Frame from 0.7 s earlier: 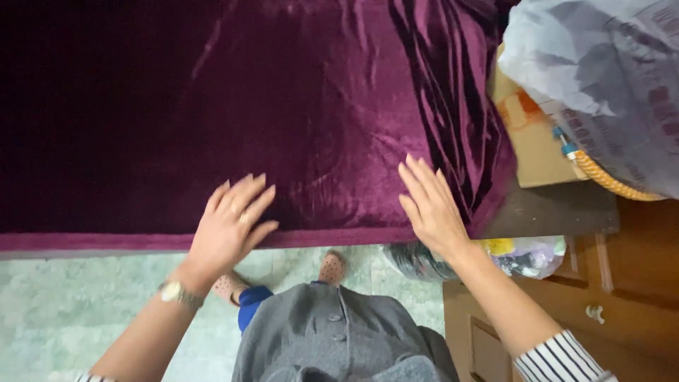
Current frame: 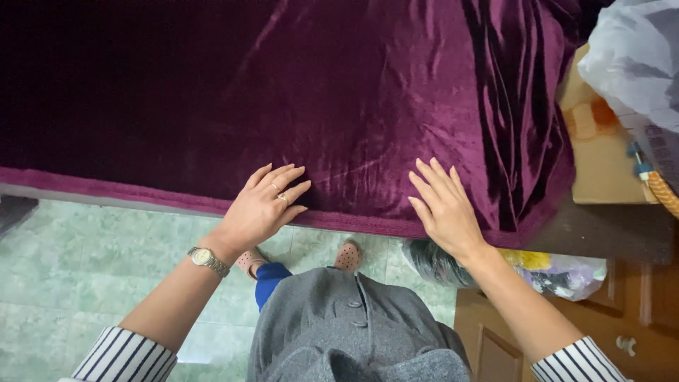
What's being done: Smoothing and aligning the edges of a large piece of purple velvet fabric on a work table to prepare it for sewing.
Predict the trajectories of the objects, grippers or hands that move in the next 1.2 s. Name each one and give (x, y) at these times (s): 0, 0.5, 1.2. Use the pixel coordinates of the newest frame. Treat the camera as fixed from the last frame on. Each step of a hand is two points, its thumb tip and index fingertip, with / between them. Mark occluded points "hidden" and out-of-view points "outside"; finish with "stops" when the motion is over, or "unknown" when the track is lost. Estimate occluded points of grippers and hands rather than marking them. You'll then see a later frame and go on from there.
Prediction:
purple velvet fabric: (324, 115) (315, 119) (300, 118)
left hand: (305, 208)/(308, 184) (292, 223)/(293, 214) (269, 222)/(274, 210)
right hand: (409, 200)/(408, 176) (390, 238)/(386, 226) (374, 236)/(371, 223)

